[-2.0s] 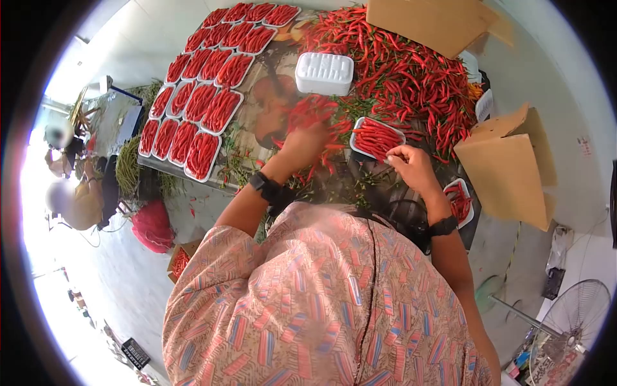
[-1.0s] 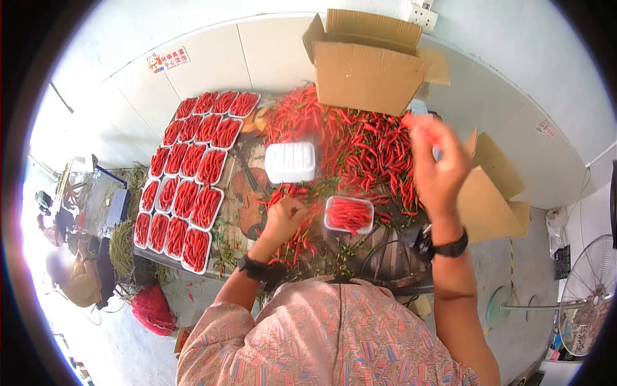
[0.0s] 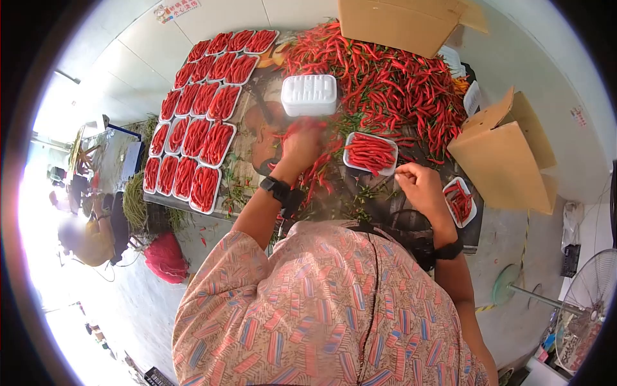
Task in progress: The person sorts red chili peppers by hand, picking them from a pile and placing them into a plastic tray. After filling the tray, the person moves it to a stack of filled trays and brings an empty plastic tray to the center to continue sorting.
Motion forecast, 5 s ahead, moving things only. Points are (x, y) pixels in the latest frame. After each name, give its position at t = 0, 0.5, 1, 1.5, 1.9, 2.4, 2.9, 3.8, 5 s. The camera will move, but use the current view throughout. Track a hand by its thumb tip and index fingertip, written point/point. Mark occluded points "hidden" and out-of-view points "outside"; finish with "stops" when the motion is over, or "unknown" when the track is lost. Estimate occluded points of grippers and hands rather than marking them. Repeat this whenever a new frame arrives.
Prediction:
left hand: (319, 149)/(322, 133) (313, 142)/(319, 129) (351, 174)/(353, 171) (313, 144)/(308, 132) (311, 143)/(315, 137) (300, 179)/(296, 172) (400, 179)/(403, 160) (330, 96)/(328, 94) (351, 151)/(349, 148)
right hand: (399, 176)/(400, 170) (389, 180)/(388, 173) (359, 167)/(357, 162) (401, 143)/(397, 150) (411, 143)/(407, 151) (420, 135)/(415, 141) (422, 106)/(417, 113) (311, 165)/(310, 161) (356, 137)/(352, 137)

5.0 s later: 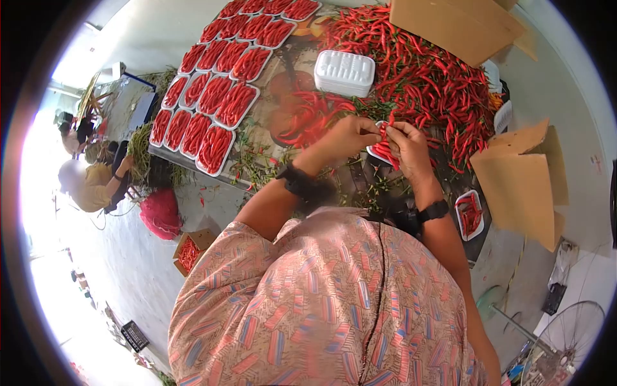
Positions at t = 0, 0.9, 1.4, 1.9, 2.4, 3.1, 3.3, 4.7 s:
red chili pepper: (389, 131) (412, 152) (410, 157) (417, 163) (411, 165) hidden hidden (441, 144)
left hand: (379, 140)/(378, 137) (308, 122)/(309, 116) (296, 152)/(291, 141) (301, 132)/(301, 123) (332, 128)/(329, 125) (367, 159)/(369, 154) (367, 155)/(367, 151) (358, 132)/(354, 135)
right hand: (389, 128)/(384, 126) (415, 130)/(407, 141) (408, 135)/(403, 143) (415, 143)/(408, 148) (406, 144)/(398, 145) (380, 145)/(377, 145) (380, 143)/(379, 141) (451, 124)/(444, 125)

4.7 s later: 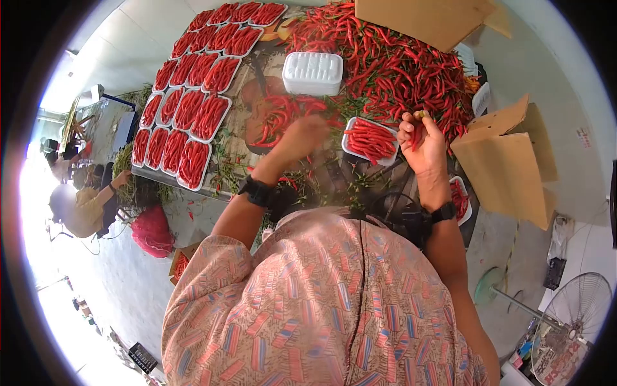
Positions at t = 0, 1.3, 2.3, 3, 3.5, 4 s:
red chili pepper: hidden hidden (337, 153) (334, 165) (334, 164) (344, 150)
left hand: (330, 131)/(327, 135) (276, 141)/(271, 138) (336, 146)/(345, 142) (342, 153)/(348, 152) stops
right hand: (424, 112)/(417, 114) (420, 131)/(419, 141) (350, 141)/(351, 135) (355, 146)/(354, 142) (354, 149)/(354, 145) (355, 149)/(351, 152)

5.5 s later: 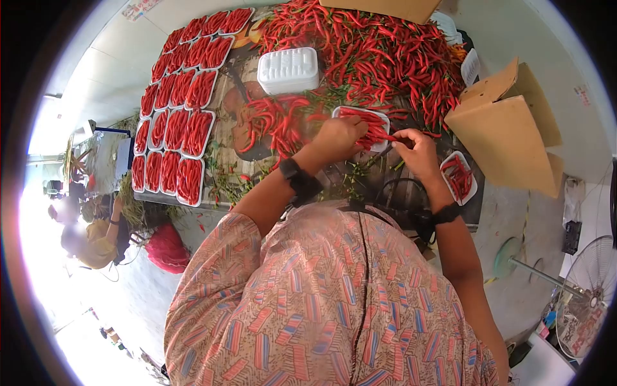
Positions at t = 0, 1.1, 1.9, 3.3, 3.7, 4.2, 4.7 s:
left hand: (361, 148)/(361, 133) (343, 131)/(343, 130) (344, 134)/(344, 133) (348, 146)/(351, 126) (352, 142)/(357, 118) (354, 144)/(357, 111) (361, 144)/(360, 106)
right hand: (394, 143)/(396, 136) (375, 148)/(380, 141) (378, 141)/(380, 135) (380, 141)/(379, 138) (373, 139)/(372, 134) (375, 145)/(376, 129) (373, 143)/(379, 106)

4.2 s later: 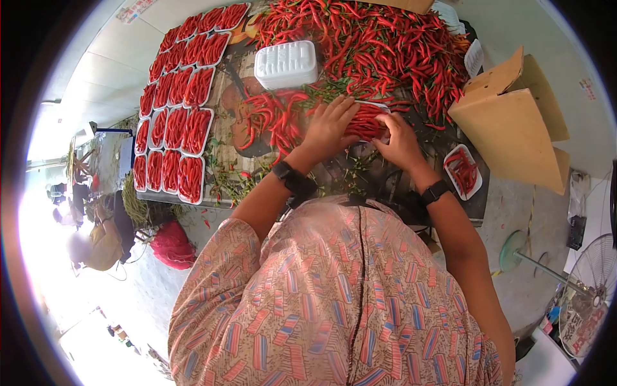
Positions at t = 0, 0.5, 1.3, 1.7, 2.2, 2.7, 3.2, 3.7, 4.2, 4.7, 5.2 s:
red chili pepper: hidden hidden hidden hidden hidden hidden hidden hidden hidden (360, 121) (384, 85)
left hand: (355, 139)/(357, 105) (362, 138)/(360, 99) (366, 137)/(364, 102) (343, 132)/(332, 92) (283, 128)/(283, 123) (304, 136)/(300, 129) (323, 118)/(323, 102) (325, 119)/(317, 114) (336, 127)/(333, 116) (349, 126)/(352, 118) (329, 118)/(329, 111)
right hand: (376, 139)/(377, 123) (374, 137)/(380, 99) (373, 137)/(377, 104) (390, 144)/(398, 107) (394, 134)/(396, 133) (383, 131)/(391, 135) (351, 132)/(348, 124) (331, 132)/(331, 127) (341, 125)/(338, 121) (364, 122)/(361, 116) (401, 92)/(400, 85)

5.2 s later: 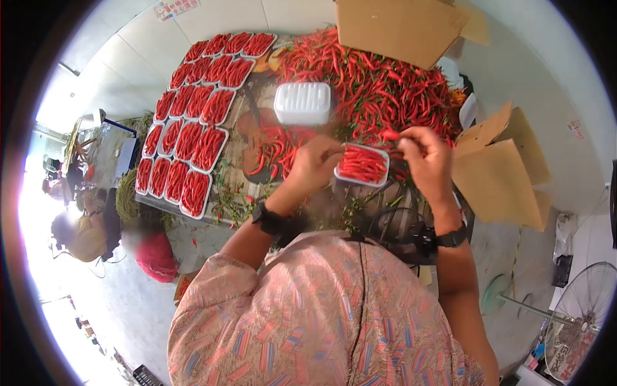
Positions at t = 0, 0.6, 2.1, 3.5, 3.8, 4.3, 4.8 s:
red chili pepper: hidden hidden (347, 164) (365, 170) (360, 168) stops
left hand: (339, 158)/(340, 152) (296, 157)/(296, 154) (345, 158)/(339, 155) (349, 166)/(350, 164) (349, 165)/(350, 163) (348, 167)/(349, 165) (342, 167)/(342, 167)
right hand: (404, 142)/(403, 136) outside (350, 170)/(346, 168) (381, 179)/(380, 173) (372, 175)/(371, 168) stops

